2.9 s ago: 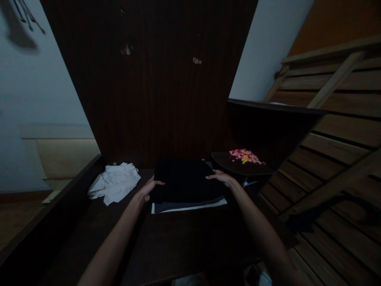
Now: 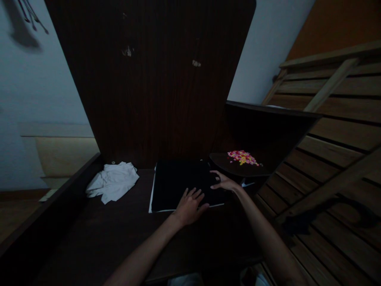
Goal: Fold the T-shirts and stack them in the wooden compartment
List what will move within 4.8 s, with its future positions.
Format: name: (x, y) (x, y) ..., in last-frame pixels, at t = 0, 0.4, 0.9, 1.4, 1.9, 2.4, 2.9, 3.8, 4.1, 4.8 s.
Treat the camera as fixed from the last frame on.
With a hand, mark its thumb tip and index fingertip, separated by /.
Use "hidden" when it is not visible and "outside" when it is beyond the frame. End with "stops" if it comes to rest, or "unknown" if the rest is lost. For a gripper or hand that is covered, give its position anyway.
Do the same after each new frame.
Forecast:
folded black T-shirt: (185, 184) (186, 184) (184, 184) (183, 179) (184, 182) (183, 182) (178, 187) stops
left hand: (208, 206)/(205, 195) (160, 181)/(157, 176) (164, 176)/(163, 171) (161, 172)/(155, 155) (159, 178)/(159, 170) (160, 190)/(158, 178) (179, 173)/(174, 165) (183, 187)/(180, 175) (179, 189)/(175, 176) (122, 190)/(119, 184)
right hand: (211, 188)/(209, 173) (209, 181)/(212, 177) (207, 178)/(207, 176) (210, 175)/(207, 165) (208, 177)/(209, 172) (210, 185)/(214, 178) (185, 171)/(188, 164) (185, 173)/(186, 167) (189, 172)/(192, 166) unknown

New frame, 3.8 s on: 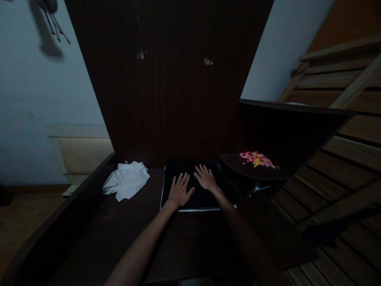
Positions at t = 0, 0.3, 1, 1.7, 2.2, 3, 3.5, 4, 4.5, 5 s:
white T-shirt: (128, 180) (128, 180) (130, 175) (150, 188) (159, 189) (168, 182) (168, 187) (171, 189) (173, 186) (167, 191)
left hand: (194, 188)/(190, 176) (190, 190)/(185, 177) (135, 189)/(132, 182) (146, 165)/(149, 172) (162, 181)/(162, 173) (173, 194)/(176, 189) (155, 187)/(154, 176) (161, 183)/(159, 186) (147, 184)/(152, 180) (153, 175)/(157, 175)

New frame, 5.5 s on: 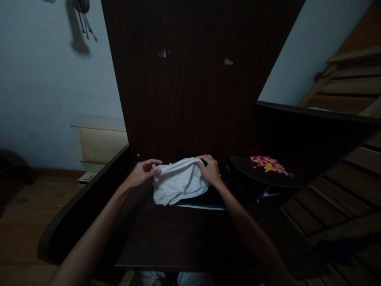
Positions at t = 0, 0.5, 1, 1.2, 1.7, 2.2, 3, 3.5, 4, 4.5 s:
white T-shirt: (180, 181) (179, 183) (176, 170) (183, 170) (193, 175) (179, 182) (177, 194) (185, 196) (172, 181) (175, 188)
left hand: (161, 171)/(162, 165) (173, 177)/(175, 176) (167, 160)/(173, 140) (165, 161)/(162, 138) (171, 177)/(175, 172) (156, 159)/(158, 157) (164, 167)/(167, 158) (173, 188)/(172, 186) (151, 167)/(148, 163) (156, 193)/(159, 187)
right hand: (196, 162)/(194, 161) (186, 161)/(186, 158) (184, 154)/(186, 156) (203, 144)/(203, 146) (227, 149)/(226, 152) (203, 189)/(202, 190) (183, 163)/(186, 164) (202, 145)/(206, 149) (204, 181)/(204, 168) (196, 189)/(196, 186)

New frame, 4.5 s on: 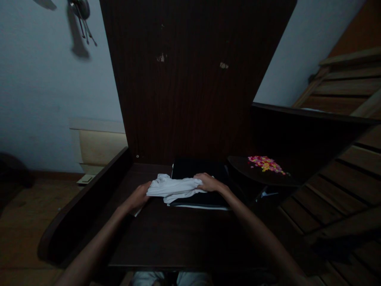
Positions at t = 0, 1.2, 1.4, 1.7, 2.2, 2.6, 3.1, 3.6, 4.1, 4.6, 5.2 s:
white T-shirt: (174, 188) (173, 177) (175, 190) (174, 210) (174, 211) (174, 209) (174, 210) (174, 210) (173, 211) (173, 212) (173, 206)
right hand: (195, 190)/(194, 187) (207, 161)/(202, 159) (207, 159)/(208, 156) (204, 169)/(208, 168) (203, 174)/(205, 174) (204, 173)/(205, 173) (201, 169)/(210, 176) (210, 192)/(218, 191) (204, 173)/(205, 174) (203, 175)/(203, 172) (201, 166)/(203, 166)

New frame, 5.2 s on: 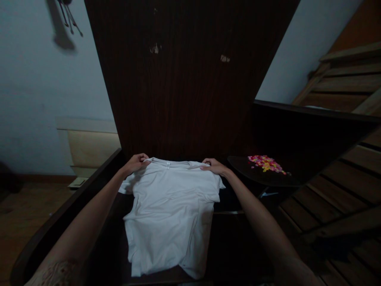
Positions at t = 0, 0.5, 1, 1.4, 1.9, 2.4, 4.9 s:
left hand: (152, 163)/(148, 162) (150, 158)/(147, 162) (152, 161)/(148, 162) (153, 160)/(147, 160) (141, 171)/(140, 173) (130, 173)/(131, 171) (128, 178)/(125, 166)
right hand: (200, 168)/(202, 167) (205, 155)/(208, 161) (204, 170)/(207, 169) (203, 162)/(206, 166) (212, 172)/(213, 173) (216, 171)/(217, 171) (223, 179)/(225, 163)

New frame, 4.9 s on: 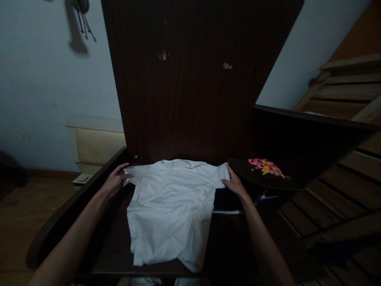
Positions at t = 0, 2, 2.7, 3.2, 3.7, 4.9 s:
left hand: (133, 175)/(130, 163) (129, 175)/(125, 176) (149, 179)/(155, 176) (151, 173)/(155, 174) (148, 171)/(149, 173) (150, 175)/(149, 171)
right hand: (223, 180)/(226, 164) (217, 178)/(225, 169) (207, 187)/(201, 185) (195, 180)/(189, 181) (162, 177)/(156, 171) (162, 174)/(157, 170)

